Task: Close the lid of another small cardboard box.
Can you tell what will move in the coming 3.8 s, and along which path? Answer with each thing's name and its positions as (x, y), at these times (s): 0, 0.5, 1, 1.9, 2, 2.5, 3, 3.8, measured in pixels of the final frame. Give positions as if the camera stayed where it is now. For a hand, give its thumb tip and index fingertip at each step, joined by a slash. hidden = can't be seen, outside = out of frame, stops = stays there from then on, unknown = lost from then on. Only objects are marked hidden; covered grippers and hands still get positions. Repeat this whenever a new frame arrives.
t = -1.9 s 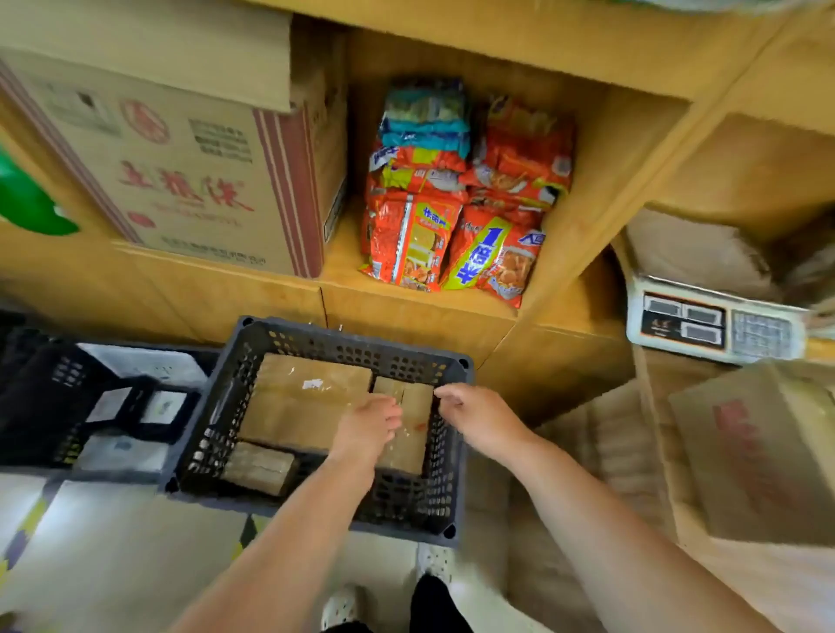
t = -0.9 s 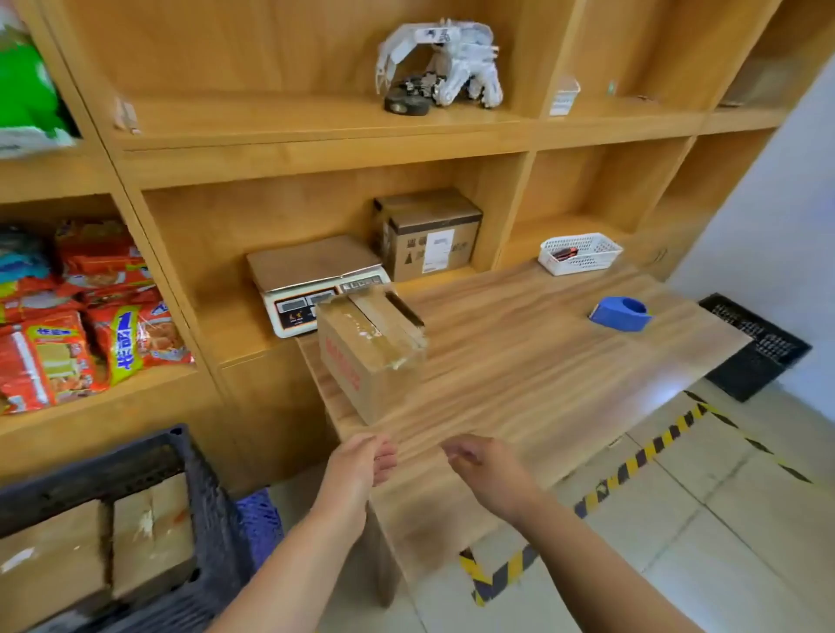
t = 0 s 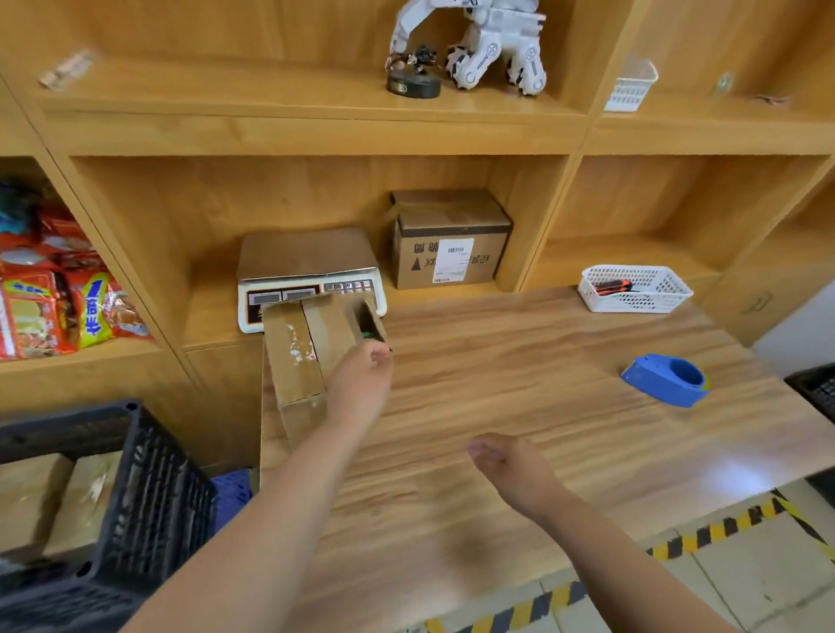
small cardboard box: (368, 326) (367, 315) (404, 323) (557, 384) (554, 385) (545, 382) (543, 380) (542, 388)
left hand: (382, 351)/(390, 346) (400, 332)/(387, 332) (431, 340)/(422, 333) (538, 375)/(543, 376) (538, 378)/(542, 380) (559, 398)/(518, 356) (568, 403)/(520, 360) (532, 403)/(524, 374)
right hand: (478, 454)/(463, 446) (500, 389)/(486, 386) (533, 361)/(519, 363) (577, 361)/(568, 361) (577, 362)/(568, 363) (577, 377)/(553, 358) (587, 375)/(555, 357) (574, 382)/(561, 370)

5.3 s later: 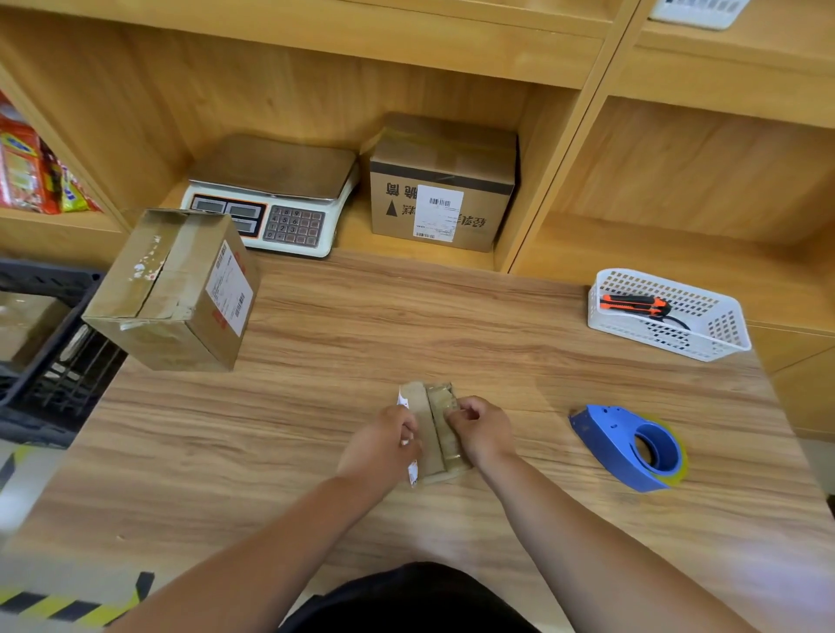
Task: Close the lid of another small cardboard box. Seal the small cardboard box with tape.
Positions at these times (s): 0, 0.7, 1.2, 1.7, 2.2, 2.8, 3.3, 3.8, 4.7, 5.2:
small cardboard box: (432, 432) (414, 437) (420, 420) (431, 426) (417, 403) (423, 400) (435, 415) (443, 422) stops
blue tape dispenser: (630, 448) (630, 448) (630, 448) (630, 448) (630, 448) (630, 448) (636, 446) (620, 451) (530, 384) (501, 380)
left hand: (416, 439)/(415, 426) (391, 406)/(399, 408) (406, 410)/(403, 404) (394, 425)/(389, 429) (380, 375)/(373, 363) (394, 381)/(391, 357) (402, 406)/(402, 381) (413, 412)/(398, 380) (490, 394)/(496, 344) (457, 356)/(461, 353)
right hand: (446, 411)/(447, 412) (404, 470)/(439, 391) (426, 488)/(436, 397) (438, 450)/(479, 393) (440, 423)/(458, 365) (453, 408)/(455, 377) (568, 454)/(575, 427) (600, 481)/(629, 466) (524, 418)/(541, 395) (508, 410)/(518, 376)

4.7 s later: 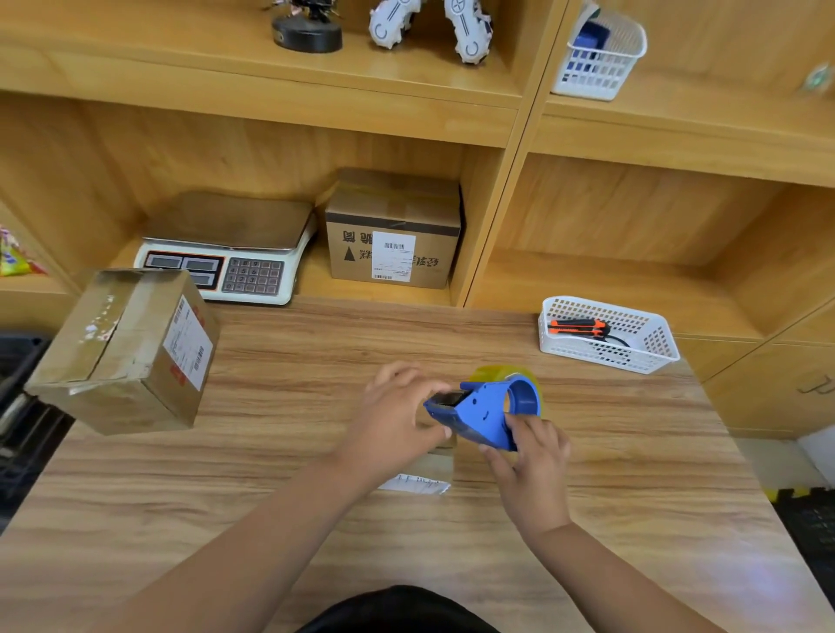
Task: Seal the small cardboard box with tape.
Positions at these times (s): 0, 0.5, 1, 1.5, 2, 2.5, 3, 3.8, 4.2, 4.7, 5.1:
small cardboard box: (423, 467) (423, 467) (423, 467) (423, 467) (423, 467) (423, 467) (423, 467) (423, 467) (423, 467) (423, 467) (410, 455)
blue tape dispenser: (487, 409) (459, 407) (454, 416) (468, 415) (457, 400) (451, 385) (496, 385) (529, 436) stops
short strip of clear tape: hidden hidden hidden (399, 382) (402, 376) (404, 371) (406, 367) (386, 388) (389, 394) (397, 392) (395, 409)
left hand: (449, 421)/(451, 374) (416, 388)/(419, 384) (395, 372)/(398, 387) (384, 365)/(385, 381) (388, 347)/(392, 367) (391, 367)/(398, 381) (387, 357)/(395, 372) (367, 382)/(375, 372) (365, 393)/(378, 383) (388, 415)/(362, 363) (376, 427)/(368, 411)
right hand: (484, 441)/(498, 418) (468, 435)/(475, 402) (484, 427)/(468, 386) (494, 424)/(472, 393) (482, 404)/(489, 412) (468, 385)/(481, 400) (510, 393)/(519, 403) (392, 363)/(396, 354) (401, 379)/(401, 383) (408, 377)/(402, 381) (407, 391)/(405, 392)

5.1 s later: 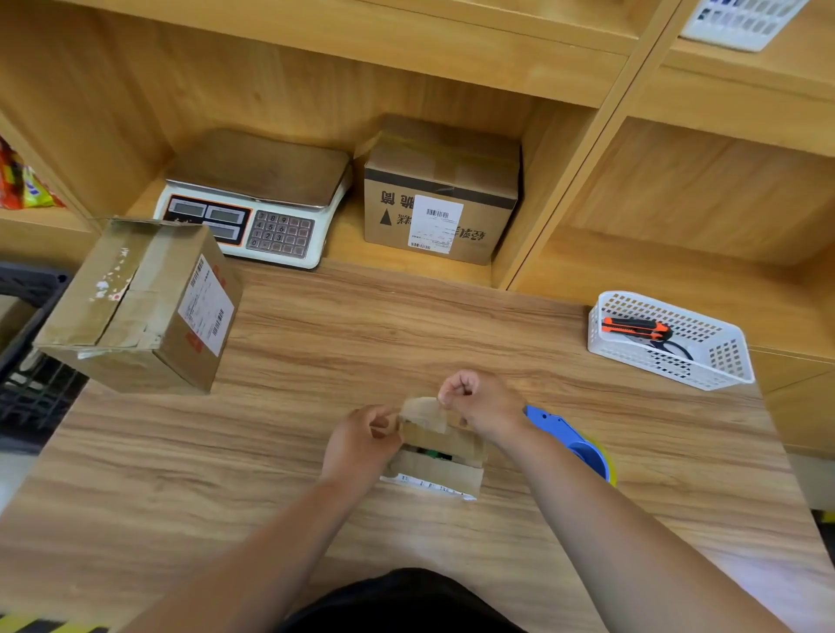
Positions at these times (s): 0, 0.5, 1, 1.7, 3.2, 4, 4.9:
short strip of clear tape: (425, 414) (413, 429) (412, 430) (413, 434) (422, 440) stops
left hand: (402, 431)/(394, 409) (397, 441)/(391, 434) (394, 439)/(393, 433) (386, 441)/(394, 434) (408, 427)/(417, 419) (400, 419)/(421, 418) (396, 425)/(416, 422)
right hand: (440, 393)/(439, 397) (429, 411)/(428, 412) (431, 412)/(430, 415) (420, 434)/(429, 420) (417, 433)/(433, 403) (429, 415)/(424, 416) (434, 429)/(431, 437)

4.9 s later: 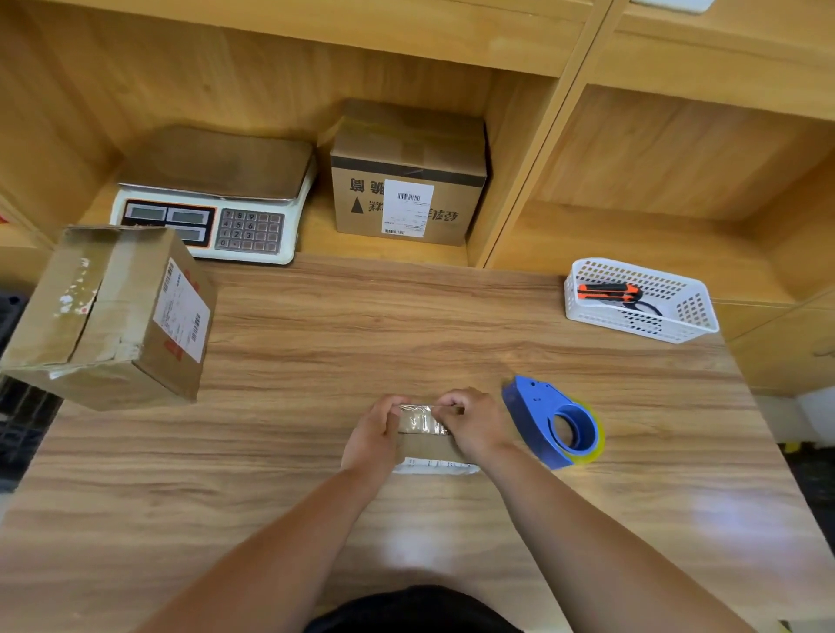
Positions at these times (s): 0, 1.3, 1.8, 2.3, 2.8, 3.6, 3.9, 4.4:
small cardboard box: (431, 441) (439, 451) (414, 434) (408, 430) (423, 434) stops
blue tape dispenser: (553, 422) (555, 417) (566, 414) (560, 404) (573, 434) (531, 421) (520, 418) (510, 417)
short strip of clear tape: (419, 420) (431, 433) hidden hidden hidden hidden hidden hidden
left hand: (393, 408)/(411, 403) (402, 423)/(411, 402) (394, 419)/(397, 406) (397, 426)/(397, 407) (432, 406)/(421, 372) (459, 409)/(451, 397) (443, 406)/(444, 410) (427, 402)/(428, 410)
right hand: (430, 407)/(429, 415) (525, 427)/(529, 410) (543, 436)/(559, 422) (564, 411)/(563, 406) (585, 410)/(586, 419) (538, 381)/(541, 400) (515, 365)/(545, 393) (504, 359)/(550, 389)

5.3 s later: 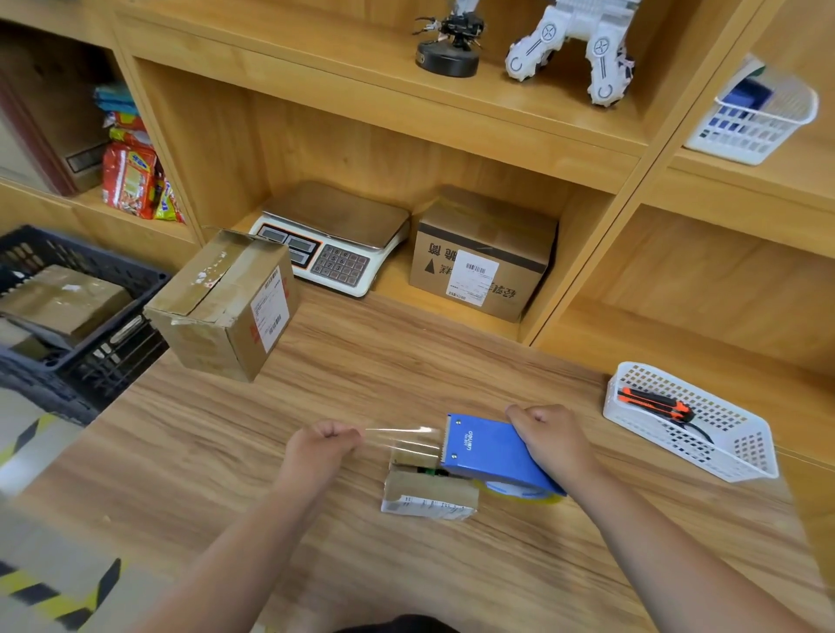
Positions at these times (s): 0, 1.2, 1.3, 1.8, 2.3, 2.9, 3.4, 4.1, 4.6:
blue tape dispenser: (500, 457) (467, 464) (463, 465) (461, 464) (458, 462) (457, 464) (468, 463) (533, 482) (532, 489)
left hand: (369, 436)/(367, 445) (359, 462)/(352, 472) (357, 465)/(349, 474) (370, 472)/(371, 480) (378, 469)/(378, 472) (407, 501)/(396, 419) (418, 500)/(421, 434) stops
right hand: (505, 409)/(544, 442) (478, 405)/(497, 449) (475, 405)/(493, 447) (471, 404)/(488, 435) (469, 403)/(485, 437) (467, 403)/(482, 429) (476, 408)/(501, 447) (536, 430)/(564, 473) (540, 439)/(561, 481)

